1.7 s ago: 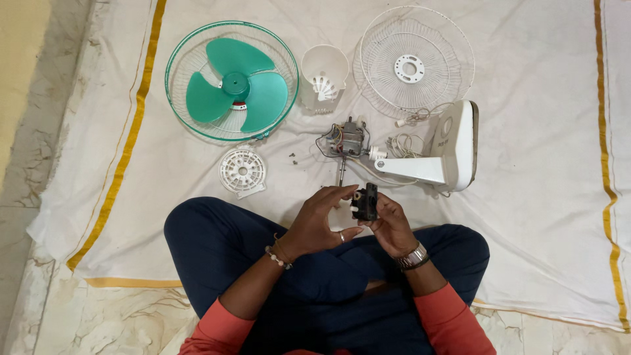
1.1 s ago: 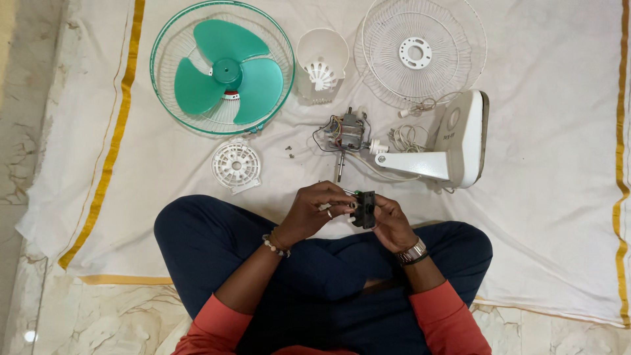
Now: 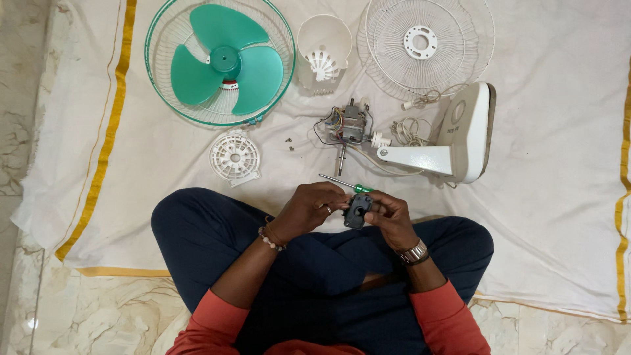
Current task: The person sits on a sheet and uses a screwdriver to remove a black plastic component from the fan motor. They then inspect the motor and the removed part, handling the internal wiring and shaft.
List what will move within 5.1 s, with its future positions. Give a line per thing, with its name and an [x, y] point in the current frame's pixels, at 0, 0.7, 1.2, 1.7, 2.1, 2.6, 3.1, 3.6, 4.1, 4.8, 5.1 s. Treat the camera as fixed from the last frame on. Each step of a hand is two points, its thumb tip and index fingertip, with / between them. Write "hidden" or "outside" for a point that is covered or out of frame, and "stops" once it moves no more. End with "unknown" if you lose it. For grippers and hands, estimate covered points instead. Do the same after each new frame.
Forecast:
black plastic gearbox with white knob: [358, 211] [360, 199] [356, 197] [345, 185] [348, 176] [360, 182] [395, 171] [407, 174] [407, 163] [398, 149] [394, 150]
left hand: [343, 207]/[348, 199] [326, 179]/[326, 181] [332, 185]/[331, 182] [353, 208]/[344, 163] [345, 194]/[342, 157] [347, 194]/[352, 184] [319, 166]/[331, 178] [316, 146]/[321, 140] [336, 119]/[322, 112] [327, 120]/[329, 115] [346, 122]/[338, 117]
right hand: [364, 213]/[359, 193] [365, 200]/[365, 186] [359, 197]/[360, 184] [351, 185]/[352, 174] [370, 197]/[362, 171] [350, 197]/[365, 172] [390, 166]/[394, 154] [405, 169]/[408, 152] [402, 161]/[405, 145] [392, 155]/[402, 141] [388, 155]/[400, 139]

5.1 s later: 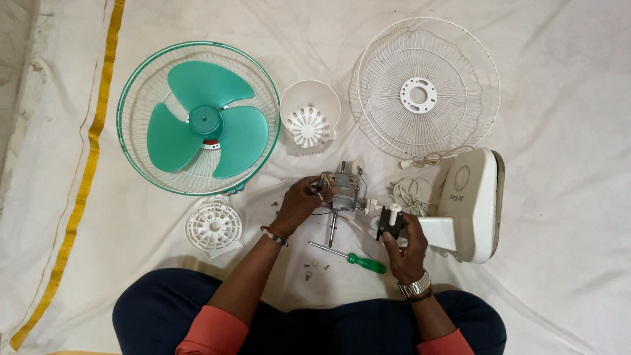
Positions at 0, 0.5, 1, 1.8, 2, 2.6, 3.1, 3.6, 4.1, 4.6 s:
black plastic gearbox with white knob: [390, 223] [401, 222] [396, 216] [414, 227] [416, 243] [409, 262] [430, 324] [397, 289] [372, 261] [357, 256]
metal fan motor with white stand: [341, 190] [340, 189] [340, 190] [348, 201] [347, 224] [346, 253] [345, 249] [344, 247] [341, 247] [337, 246]
left hand: [337, 191]/[328, 179] [328, 187]/[327, 179] [343, 191]/[334, 191] [350, 224]/[333, 171] [344, 248]/[336, 191] [335, 273]/[334, 228] [335, 271]/[329, 215] [336, 268]/[326, 222] stops
right hand: [383, 229]/[397, 209] [388, 223]/[415, 201] [382, 213]/[412, 193] [398, 221]/[429, 198] [397, 238]/[432, 212] [389, 261]/[421, 237] [451, 339]/[410, 276] [414, 311]/[400, 251] [369, 278]/[378, 235] [363, 277]/[368, 241]

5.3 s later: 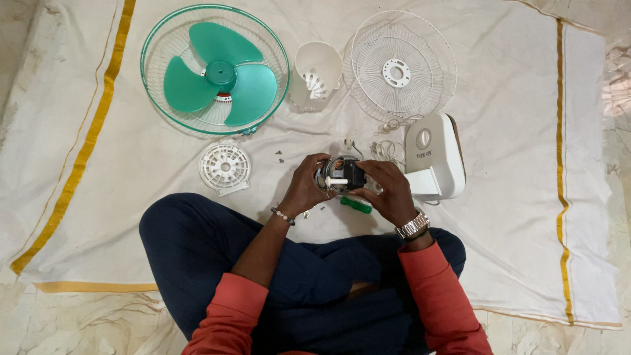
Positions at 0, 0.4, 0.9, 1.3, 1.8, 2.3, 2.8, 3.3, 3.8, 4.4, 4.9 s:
left hand: [340, 195]/[332, 153] [340, 192]/[334, 152] [331, 182]/[335, 146] [334, 182]/[334, 145] [331, 181]/[334, 145] [328, 181]/[333, 146] [328, 182]/[333, 146] [328, 185]/[330, 144] [348, 190]/[338, 137] [352, 188]/[353, 148] [352, 187]/[354, 148]
right hand: [354, 194]/[359, 163] [352, 193]/[358, 161] [348, 188]/[355, 152] [369, 178]/[381, 141] [354, 185]/[359, 152] [350, 185]/[357, 152] [359, 189]/[376, 152] [343, 192]/[359, 151] stops

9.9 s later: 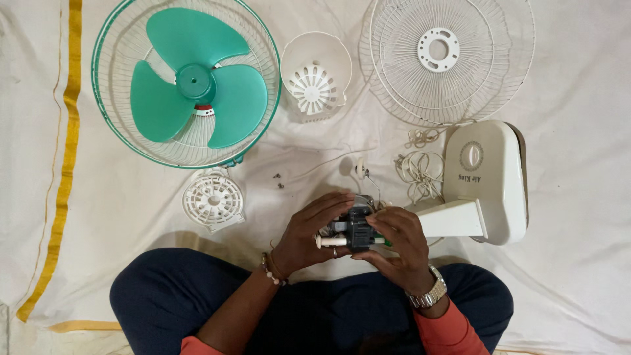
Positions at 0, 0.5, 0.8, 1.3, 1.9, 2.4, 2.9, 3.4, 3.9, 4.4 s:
black plastic gearbox with white knob: [360, 231] [359, 237] [358, 238] [359, 237] [358, 237] [358, 237] [358, 237] [420, 249] [354, 259] [355, 260]
left hand: [353, 249]/[353, 203] [354, 253]/[353, 208] [353, 251]/[354, 209] [353, 254]/[354, 209] [353, 254]/[352, 206] [353, 254]/[353, 207] [353, 253]/[352, 207] [356, 251]/[353, 202] [355, 243]/[353, 188] [356, 243]/[353, 190]
right hand: [353, 258]/[371, 219] [353, 264]/[370, 226] [353, 264]/[370, 227] [358, 269]/[377, 223] [355, 262]/[372, 223] [356, 261]/[372, 224] [350, 264]/[366, 221] [397, 277]/[430, 231] [353, 282]/[351, 247] [347, 281]/[347, 250]

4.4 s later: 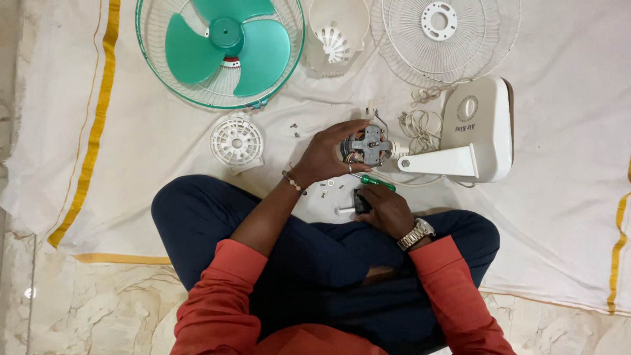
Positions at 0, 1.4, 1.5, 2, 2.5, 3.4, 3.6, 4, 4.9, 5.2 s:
small white washer: [330, 182] [405, 138] [401, 131] [377, 147] stops
right hand: [355, 218]/[357, 189] [403, 151]/[406, 139] [402, 140]/[404, 128] [379, 152]/[380, 138] [376, 153]/[377, 137] [374, 153]/[375, 137] [376, 152]/[376, 135] [382, 147]/[379, 136] [377, 151]/[377, 138] [376, 151]/[379, 136]

